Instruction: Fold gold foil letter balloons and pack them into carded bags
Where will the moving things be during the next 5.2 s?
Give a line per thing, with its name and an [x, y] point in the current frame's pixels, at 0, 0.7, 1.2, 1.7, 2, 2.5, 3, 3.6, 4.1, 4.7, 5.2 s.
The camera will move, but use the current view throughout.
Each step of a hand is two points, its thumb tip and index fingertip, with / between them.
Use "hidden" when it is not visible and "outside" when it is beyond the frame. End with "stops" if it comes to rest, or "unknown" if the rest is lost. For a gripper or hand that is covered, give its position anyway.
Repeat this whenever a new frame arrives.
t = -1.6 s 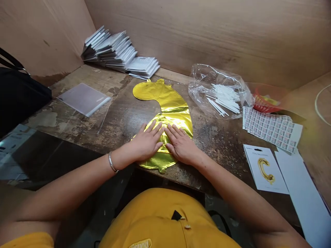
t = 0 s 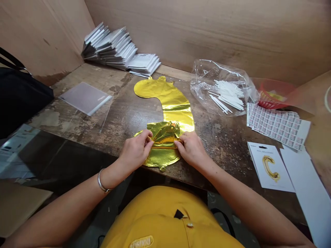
gold foil letter balloon: [164, 136] [164, 136] [176, 148] [178, 152] [178, 149] [179, 147] [181, 146] [186, 140] [319, 190] [285, 174] [212, 157]
white card printed with a gold C: [270, 167] [270, 167] [270, 167] [270, 167] [270, 167] [270, 167] [270, 167] [270, 167] [273, 168] [243, 159] [203, 144]
left hand: [151, 141]/[152, 139] [155, 149]/[164, 141] [180, 167]/[175, 165] [164, 165]/[174, 154] [173, 160]/[168, 153] [168, 149]/[165, 152] [170, 152]/[177, 150] [173, 137]/[182, 130] [253, 172]/[269, 153] [230, 150]/[237, 147] [196, 134]/[194, 134]
right hand: [175, 140]/[179, 147] [168, 147]/[162, 144] [178, 158]/[175, 156] [194, 161]/[181, 157] [191, 155]/[183, 151] [192, 152]/[187, 153] [187, 146]/[187, 146] [210, 151]/[202, 147] outside/[325, 200] [309, 188]/[299, 184] [222, 160]/[219, 162]

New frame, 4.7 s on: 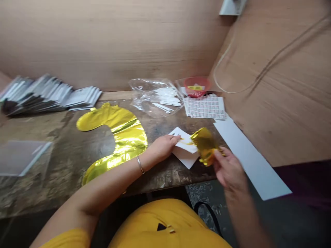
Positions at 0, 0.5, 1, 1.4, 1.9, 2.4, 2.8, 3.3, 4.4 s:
gold foil letter balloon: [205, 145] [158, 157] hidden hidden hidden hidden hidden hidden hidden
white card printed with a gold C: [185, 146] [144, 151] [157, 159] [158, 158] [152, 164] [109, 160] [126, 141] [130, 145] [153, 148]
clear plastic sleeve: [21, 157] [21, 157] [21, 157] [21, 157] [21, 157] [21, 157] [21, 157] [17, 157] [100, 160]
left hand: [174, 143]/[180, 137] [133, 145]/[140, 144] [150, 174]/[153, 155] [151, 154]/[149, 142] [139, 157]/[140, 152] [107, 165]/[113, 157] [64, 164]/[72, 160] [23, 161]/[26, 161] [117, 153]/[116, 157]
right hand: [215, 149]/[215, 147] [163, 156]/[167, 158] [169, 160]/[165, 156] [166, 158]/[170, 152] [163, 163]/[156, 155] [130, 166]/[132, 140] [126, 149]/[129, 148] [131, 148]/[134, 150] [154, 151]/[155, 150]

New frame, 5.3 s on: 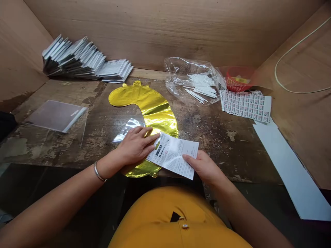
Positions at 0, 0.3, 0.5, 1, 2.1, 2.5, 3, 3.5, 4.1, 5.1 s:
white card printed with a gold C: [173, 155] [169, 149] [168, 146] [167, 145] [165, 148] [180, 144] [174, 145] [170, 150] [163, 143] [165, 149]
clear plastic sleeve: [133, 136] [134, 139] [137, 138] [157, 138] [158, 143] [164, 124] [162, 131] [167, 147] [162, 143] [165, 150]
left hand: [154, 145]/[159, 134] [155, 148]/[160, 135] [155, 148]/[161, 135] [150, 136]/[143, 132] [145, 138]/[140, 135] [149, 142]/[146, 141] [151, 139]/[149, 142] [156, 141]/[156, 137] [163, 150]/[164, 143] [175, 183]/[176, 158]
right hand: [180, 156]/[177, 153] [176, 150]/[173, 150] [175, 146]/[171, 145] [184, 155]/[179, 153] [179, 153]/[181, 158] [188, 156]/[190, 160] [189, 159]/[188, 159] [182, 162]/[182, 165] [182, 155]/[181, 150] [178, 172]/[171, 163]

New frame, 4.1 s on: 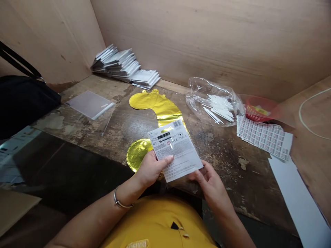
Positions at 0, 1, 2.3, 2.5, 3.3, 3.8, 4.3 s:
white card printed with a gold C: [175, 150] [175, 157] [176, 154] [174, 162] [170, 151] [168, 135] [166, 133]
clear plastic sleeve: [175, 150] [175, 157] [176, 154] [174, 162] [170, 153] [167, 136] [166, 135]
left hand: [175, 157]/[175, 151] [179, 191]/[184, 168] [184, 183]/[176, 188] [185, 192]/[178, 198] [175, 178]/[168, 185] [170, 154]/[170, 140] [172, 150]/[172, 137]
right hand: [192, 166]/[190, 162] [183, 182]/[178, 171] [183, 183]/[176, 172] [183, 184]/[176, 171] [189, 155]/[185, 153] [200, 127]/[199, 130] [217, 124]/[216, 125]

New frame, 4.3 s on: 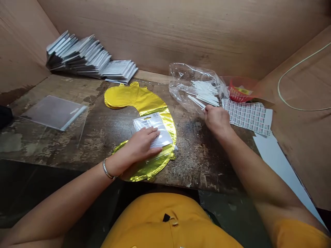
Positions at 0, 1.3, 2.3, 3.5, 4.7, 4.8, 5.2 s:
white card printed with a gold C: [153, 132] [155, 136] [151, 139] [142, 138] [154, 142] [155, 142] [156, 143]
clear plastic sleeve: [154, 134] [156, 140] [152, 143] [143, 141] [154, 145] [155, 144] [156, 143]
white straw: [198, 103] [171, 143] hidden hidden hidden hidden hidden
left hand: [161, 149]/[160, 135] [161, 151]/[160, 124] [159, 153]/[161, 131] [141, 164]/[150, 157] [154, 164]/[157, 155] [158, 163]/[161, 156] [154, 159]/[156, 161]
right hand: [204, 113]/[203, 114] [174, 144]/[176, 145] [173, 153]/[167, 149] [155, 168]/[151, 169] unknown

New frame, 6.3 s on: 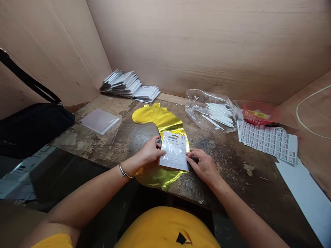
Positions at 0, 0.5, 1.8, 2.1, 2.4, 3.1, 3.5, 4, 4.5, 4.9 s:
white card printed with a gold C: [174, 150] [177, 152] [151, 89] [157, 90] hidden hidden hidden hidden hidden hidden
clear plastic sleeve: [174, 150] [177, 152] [151, 89] [157, 90] hidden hidden hidden hidden hidden hidden
stack of gold foil letter balloons: [170, 126] [170, 126] [175, 131] [177, 132] [186, 140] [221, 171] stops
white card printed with a gold C: [308, 201] [308, 201] [308, 201] [308, 201] outside outside outside outside outside outside
left hand: [166, 153]/[161, 138] [172, 154]/[167, 135] [156, 94]/[150, 88] [168, 151]/[173, 143] unknown
right hand: [190, 157]/[190, 158] [187, 156]/[188, 152] [178, 168]/[176, 151] [175, 165]/[176, 151] outside outside outside outside outside outside

